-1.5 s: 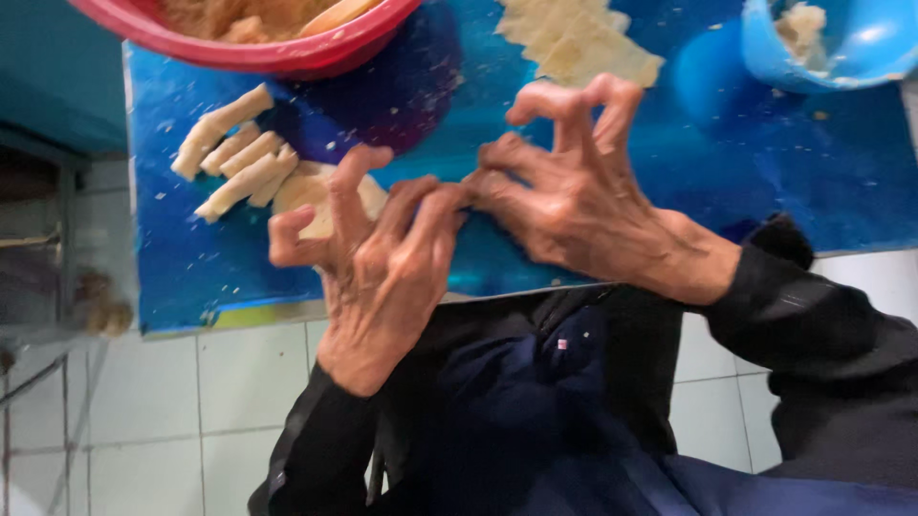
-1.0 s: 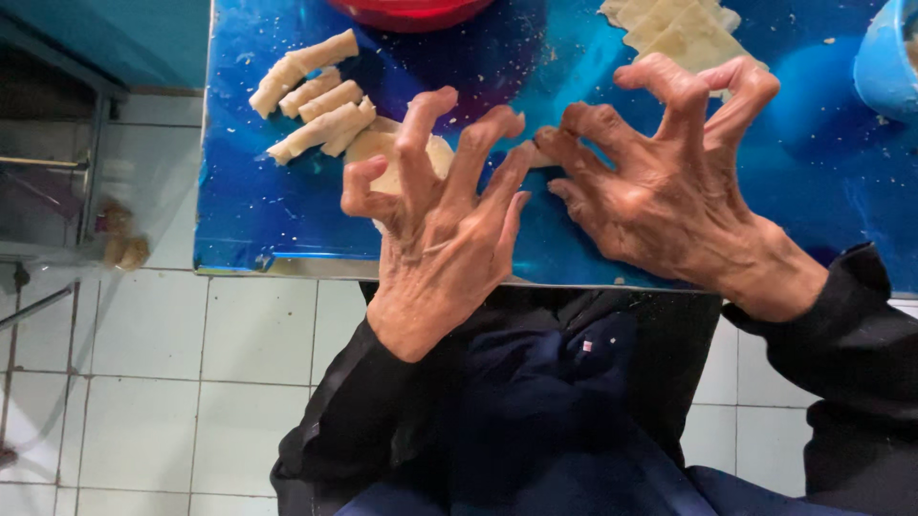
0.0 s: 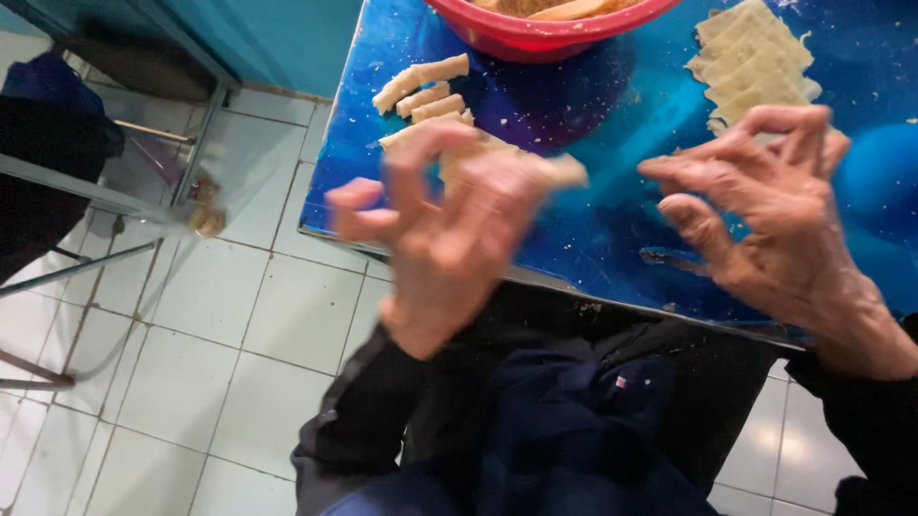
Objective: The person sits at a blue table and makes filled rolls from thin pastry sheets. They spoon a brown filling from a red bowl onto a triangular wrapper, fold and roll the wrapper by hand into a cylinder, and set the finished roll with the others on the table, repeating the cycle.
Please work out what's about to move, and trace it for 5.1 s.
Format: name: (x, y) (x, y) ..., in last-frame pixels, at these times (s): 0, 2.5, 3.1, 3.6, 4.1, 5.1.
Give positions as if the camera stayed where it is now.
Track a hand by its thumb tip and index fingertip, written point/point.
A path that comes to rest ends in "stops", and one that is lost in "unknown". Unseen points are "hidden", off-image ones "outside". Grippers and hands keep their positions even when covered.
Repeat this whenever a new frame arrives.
filled pastry roll: (556, 172) (417, 98) stops
pastry wrapper with brown filling: hidden (825, 86) (685, 217) (695, 214) (684, 201) (685, 206)
white plastic spoon: (577, 9) (577, 9) (577, 9) (577, 9) outside outside
left hand: (518, 181)/(518, 167) (702, 169)/(763, 64) (617, 269)/(638, 215) (633, 288)/(643, 223) (629, 293)/(628, 209) (625, 311)/(635, 215)
right hand: (666, 213)/(658, 179) (833, 94)/(839, 74) (721, 282)/(727, 243) (767, 102)/(771, 75) outside outside

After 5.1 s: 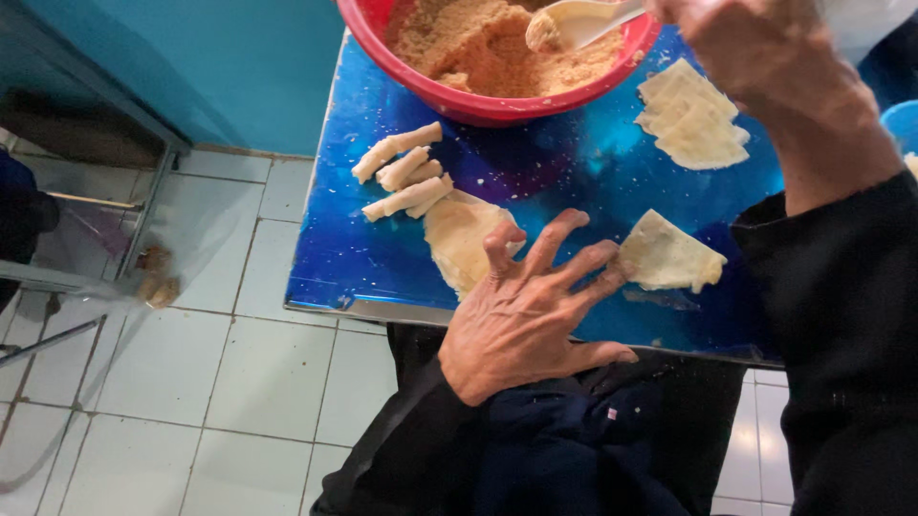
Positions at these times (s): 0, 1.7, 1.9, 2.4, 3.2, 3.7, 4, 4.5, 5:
pastry wrapper with brown filling: (666, 255) (674, 267) (679, 268) (676, 270) (694, 271) (713, 285) stops
white plastic spoon: (595, 19) (735, 256) (768, 192) (530, 94) stops
left hand: (627, 361)/(623, 269) (631, 374)/(620, 285) (635, 352)/(627, 275) (619, 307)/(597, 265) (672, 283)/(687, 278) (699, 262)/(712, 263) (693, 266)/(702, 267) (683, 272)/(691, 277) (681, 265)/(685, 271)
right hand: (702, 16)/(689, 17) (806, 267)/(783, 253) (838, 207)/(822, 185) (677, 156)/(682, 125) (719, 311)/(734, 272) (712, 301)/(735, 274) (724, 294)/(743, 274) (735, 295)/(741, 287) (739, 319)/(750, 305)

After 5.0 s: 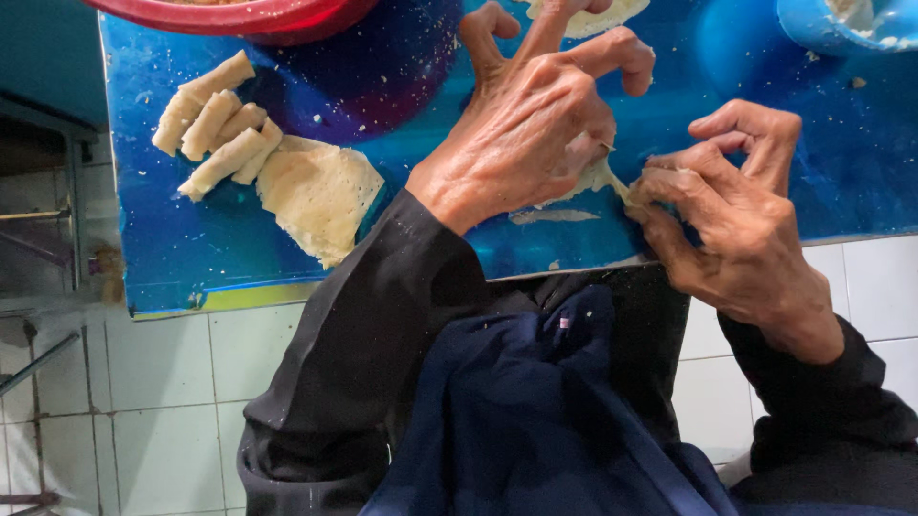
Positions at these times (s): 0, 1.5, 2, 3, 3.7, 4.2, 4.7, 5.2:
pastry wrapper with brown filling: (591, 175) (587, 176) (569, 168) (569, 168) (569, 168) (561, 166) (555, 163) (553, 162)
small pastry scrap: (625, 193) (663, 246) (703, 259) (510, 294) stops
left hand: (576, 150)/(576, 158) (596, 152)/(584, 158) (618, 141)/(649, 111) (493, 364)/(489, 351) (505, 220)/(473, 197) (514, 193)/(520, 177) (517, 193)/(533, 180) (521, 208)/(527, 192)
right hand: (633, 200)/(635, 184) (668, 257)/(677, 244) (686, 266)/(706, 251) (525, 295)/(522, 287) (627, 148)/(641, 125) (602, 169)/(612, 156) (583, 188)/(579, 168) (589, 208)/(583, 165)

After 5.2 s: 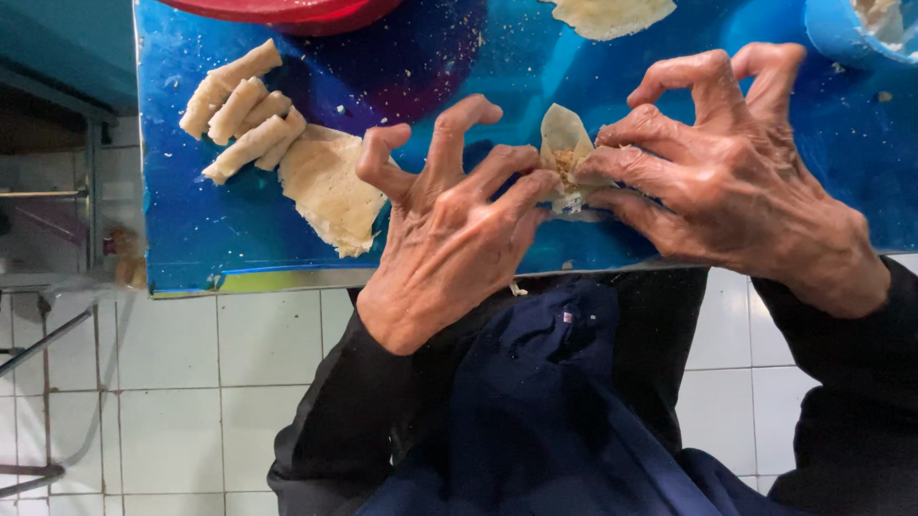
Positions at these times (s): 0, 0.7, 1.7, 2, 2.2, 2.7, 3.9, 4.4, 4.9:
pastry wrapper with brown filling: (565, 161) (565, 147) (560, 140) (562, 133) (562, 128) (563, 129) (561, 138) (564, 134) (568, 134)
left hand: (531, 205)/(538, 189) (549, 199)/(554, 169) (534, 175)/(558, 138) (558, 180)/(557, 151) (551, 176)/(556, 149) (542, 178)/(546, 152) (539, 177)/(550, 152) (544, 152)/(550, 133) (558, 166)/(568, 120)
right hand: (599, 209)/(595, 165) (591, 180)/(593, 145) (590, 168)/(583, 140) (592, 162)/(578, 142) (588, 181)/(585, 143) (591, 186)/(580, 144) (586, 183)/(577, 135) (585, 164)/(584, 134) (583, 150)/(578, 125)

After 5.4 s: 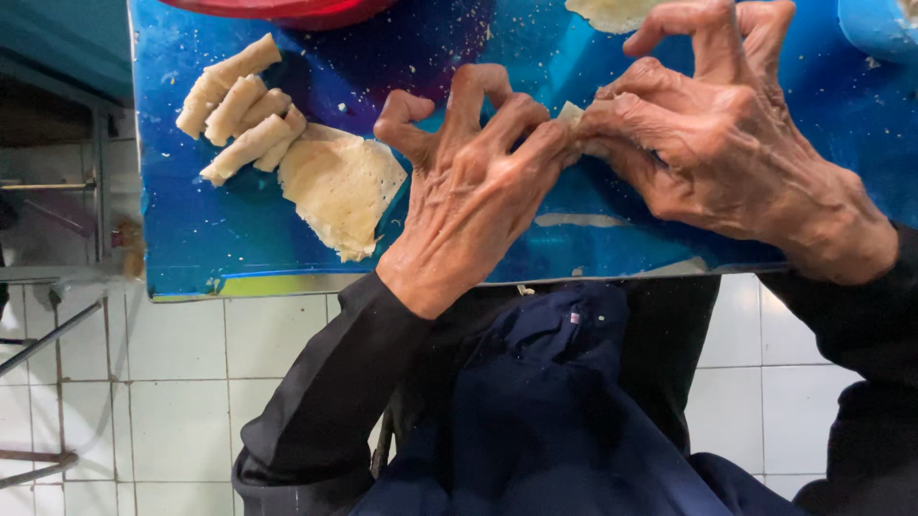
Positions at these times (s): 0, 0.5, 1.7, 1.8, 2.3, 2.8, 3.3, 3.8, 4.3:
pastry wrapper with brown filling: (572, 125) (576, 125) (562, 100) (558, 92) (593, 121) (558, 128) (243, 52) (238, 52) (239, 60)
left hand: (552, 162)/(568, 124) (557, 151)/(550, 140) (523, 128)/(528, 90) (525, 129)/(532, 62) (585, 139)/(579, 89) (535, 152)/(516, 121) (233, 84)/(206, 40) (262, 116)/(198, 60) (260, 125)/(178, 56)
right hand: (591, 165)/(593, 129) (600, 139)/(602, 123) (603, 123)/(586, 81) (593, 106)/(576, 75) (625, 156)/(622, 107) (620, 137)/(623, 71) (580, 122)/(572, 96) (389, 212)/(352, 176) (576, 62)/(556, 28)

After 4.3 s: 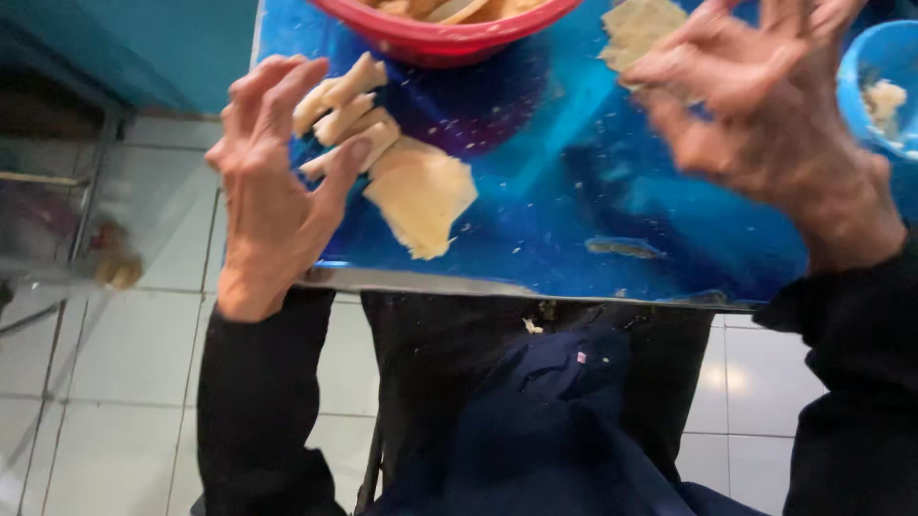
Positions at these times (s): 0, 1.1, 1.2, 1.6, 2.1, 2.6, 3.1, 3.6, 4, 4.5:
triangular pastry wrapper: hidden hidden hidden (624, 141) (635, 182) (622, 189) (626, 188) (632, 185) (617, 189) (630, 188)
left hand: (364, 139)/(320, 72) (633, 152)/(622, 78) (637, 152)/(627, 76) (586, 203)/(615, 132) (588, 241)/(596, 194) (579, 248)/(564, 213) (591, 255)/(579, 213) (606, 256)/(590, 211) stops

